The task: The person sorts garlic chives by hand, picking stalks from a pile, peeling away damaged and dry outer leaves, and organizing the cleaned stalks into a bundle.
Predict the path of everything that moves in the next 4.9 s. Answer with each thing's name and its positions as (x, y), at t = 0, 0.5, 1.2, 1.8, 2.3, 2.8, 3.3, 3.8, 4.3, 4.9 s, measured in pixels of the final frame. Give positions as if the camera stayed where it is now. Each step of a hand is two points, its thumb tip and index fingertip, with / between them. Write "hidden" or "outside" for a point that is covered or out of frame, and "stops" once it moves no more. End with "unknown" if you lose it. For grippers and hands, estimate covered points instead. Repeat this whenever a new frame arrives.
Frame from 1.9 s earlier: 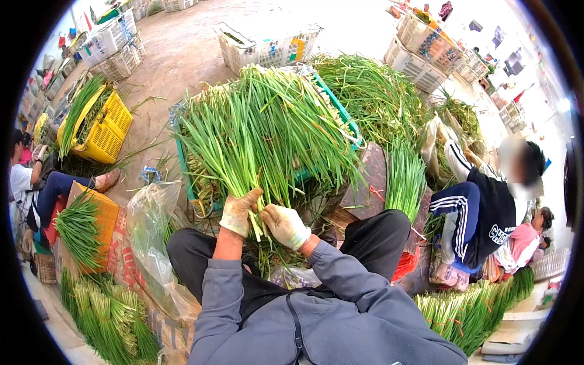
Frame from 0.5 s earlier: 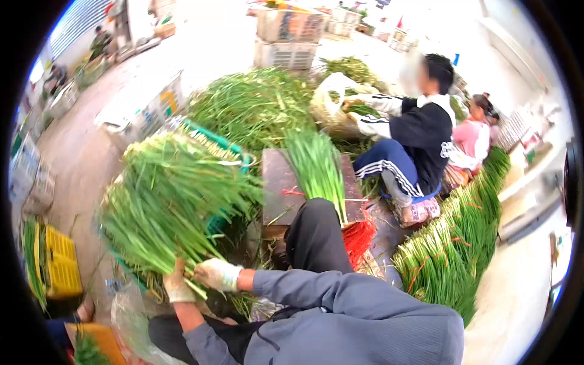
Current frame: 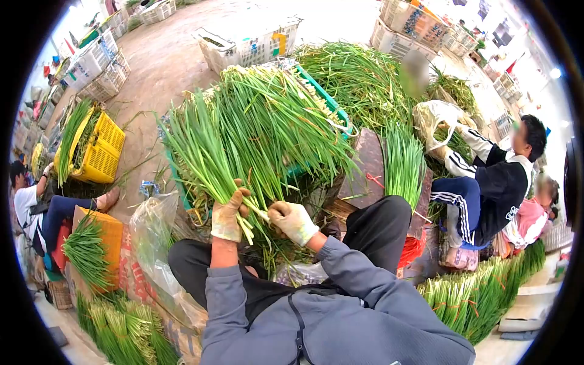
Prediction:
handful of garlic chives: (208, 164) (196, 179) (178, 174) (228, 165) (235, 163) (236, 164) (239, 169) (201, 181) (213, 174) (195, 177)
left hand: (239, 190)/(240, 183) (224, 192)/(222, 180) (203, 196)/(206, 176) (261, 200)/(257, 194) (261, 196)/(256, 193) (255, 193)/(257, 183) (265, 207)/(263, 198) (228, 202)/(231, 193) (233, 227)/(236, 209) (212, 221)/(221, 203)
right hand: (270, 212)/(271, 217) (292, 225)/(305, 224) (273, 207)/(280, 204) (269, 220)/(270, 224) (278, 209)/(278, 210) (289, 206)/(282, 214) (267, 192)/(261, 192) (325, 207)/(317, 206) (235, 196)/(231, 174) (292, 263)/(277, 239)

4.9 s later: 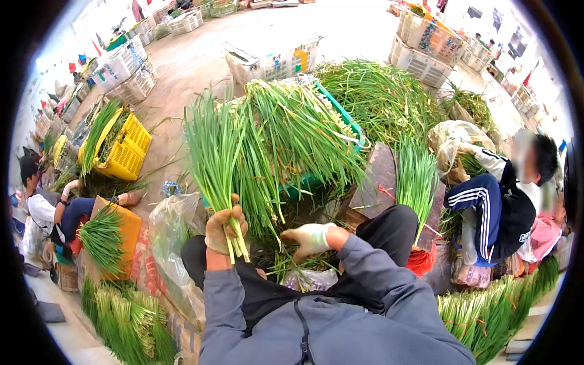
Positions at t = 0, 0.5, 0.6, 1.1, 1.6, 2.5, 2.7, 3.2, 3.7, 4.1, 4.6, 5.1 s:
handful of garlic chives: (215, 169) (232, 172) (232, 170) (230, 175) (209, 179) (474, 173) (431, 186) (435, 180) hidden hidden hidden hidden
handful of garlic chives: hidden hidden hidden hidden hidden hidden hidden hidden (249, 159) (262, 158) (249, 162) (302, 142)
left hand: (226, 211)/(236, 196) (255, 201)/(258, 195) (256, 202)/(260, 199) (261, 199)/(260, 201) (242, 196)/(245, 201) (343, 239)/(347, 236) (333, 227)/(333, 221) (237, 202)/(231, 193) (228, 187)/(209, 186) (242, 175)/(213, 156) (234, 174)/(211, 156) (234, 175)/(213, 161)
right hand: (297, 260)/(286, 238) (267, 223)/(272, 213) (271, 219)/(274, 216) (276, 215)/(278, 208) (304, 215)/(302, 215) (459, 186)/(460, 183) (422, 204)/(435, 201) (418, 197)/(416, 196) (272, 196)/(283, 185) (275, 203)/(276, 207) (255, 209)/(257, 214) (312, 179)/(307, 184)

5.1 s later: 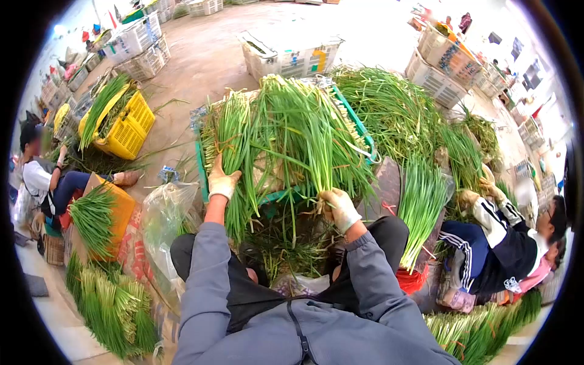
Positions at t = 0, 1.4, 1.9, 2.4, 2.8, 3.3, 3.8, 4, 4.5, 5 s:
handful of garlic chives: (318, 151) (246, 169) (253, 178) (248, 187) (238, 183) (240, 183) (242, 187) (246, 188) (257, 189) (245, 186)
left hand: (239, 172)/(218, 154) (265, 188)/(267, 182) (264, 201)/(269, 196) (271, 208)/(268, 200) (262, 209)/(257, 198) (264, 220)/(258, 208) (259, 215)/(253, 200) (266, 216)/(258, 204) (275, 216)/(273, 212) (264, 205)/(265, 203)
right hand: (322, 191)/(316, 194) (276, 229)/(283, 223) (312, 207)/(308, 204) (283, 222)/(281, 221) (311, 229)/(315, 223) (291, 205)/(290, 205) (321, 205)/(324, 206) (290, 233)/(299, 221) (281, 226)/(281, 225) (280, 244)/(277, 244)

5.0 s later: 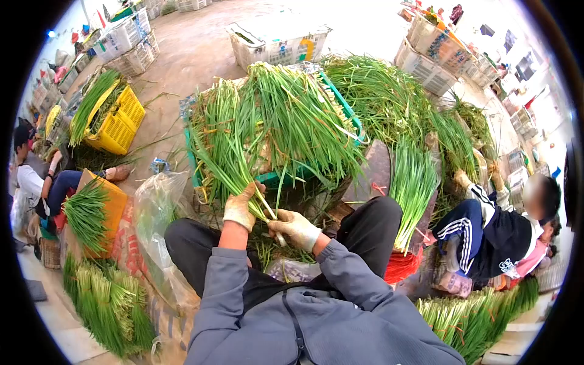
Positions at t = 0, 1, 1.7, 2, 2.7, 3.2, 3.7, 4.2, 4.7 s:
handful of garlic chives: (234, 166) (242, 166) (245, 167) (230, 166) (210, 159) (158, 138) (264, 173) (244, 179) (268, 175)
left hand: (253, 184)/(254, 183) (262, 190)/(260, 184) (264, 193)/(257, 185) (252, 187)/(244, 182) (220, 174)/(217, 164) (182, 160)/(189, 152) (267, 206)/(263, 205) (261, 206)/(258, 206) (276, 212)/(274, 215)
right hand: (270, 222)/(267, 223) (273, 207)/(269, 210) (269, 206)/(272, 204) (284, 203)/(281, 203) (299, 213)/(297, 212) (251, 196)/(257, 191) (271, 218)/(271, 223) (298, 235)/(302, 227) (282, 221)/(284, 218)

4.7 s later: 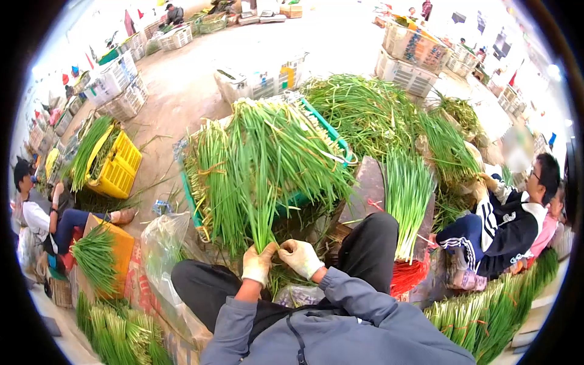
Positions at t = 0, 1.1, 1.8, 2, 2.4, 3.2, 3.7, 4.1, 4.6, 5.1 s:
handful of garlic chives: (261, 210) (176, 160) (213, 145) (205, 141) (201, 153) (154, 162) (144, 168) (141, 170) (166, 148) (167, 183)
large bunch of unsorted garlic chives: (285, 146) (268, 137) (264, 142) (255, 141) (251, 140) (275, 105) (259, 134) (247, 142) (246, 150) (246, 150)
left hand: (274, 244)/(272, 246) (202, 180)/(201, 181) (223, 176)/(221, 181) (228, 169)/(228, 171) (224, 175)/(223, 175) (179, 179)/(179, 177) (173, 184)/(173, 183) (173, 185)/(171, 178) (189, 181)/(190, 172) (175, 209)/(181, 210)
right hand: (280, 251)/(282, 248) (280, 146)/(303, 128) (263, 153)/(295, 138) (237, 171)/(268, 148) (241, 192)/(256, 158) (305, 73)/(271, 63) (281, 79)/(259, 83) (239, 84)/(229, 79) (206, 171)/(193, 144) (212, 214)/(211, 208)

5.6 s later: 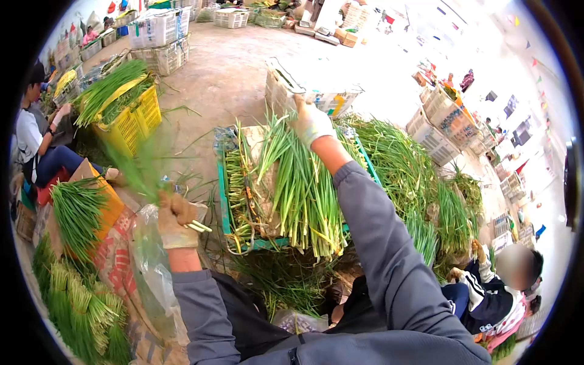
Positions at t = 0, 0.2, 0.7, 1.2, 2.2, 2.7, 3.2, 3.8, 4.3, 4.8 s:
handful of garlic chives: (148, 173) (148, 198) (194, 166) (266, 195) (275, 225) (272, 225) (205, 217) (203, 210) (234, 208) (254, 225)
large bunch of unsorted garlic chives: (306, 182) (312, 162) (314, 174) (323, 181) stops
left hand: (162, 192)/(177, 183) (167, 187)/(181, 181) (230, 183)/(231, 182) (287, 230)/(283, 229) (287, 253)/(296, 256) (295, 261)/(287, 258) (244, 241)/(236, 228) (236, 236)/(231, 231) (263, 240)/(253, 235) (279, 253)/(270, 250)
right hand: (289, 118)/(294, 110) (254, 160)/(270, 161) (296, 188)/(304, 182) (327, 228)/(323, 230) (327, 278)/(320, 282) (299, 271)/(294, 273) (309, 243)/(321, 236) (306, 295)/(304, 291) (288, 247)/(289, 250) (297, 256)/(295, 261)

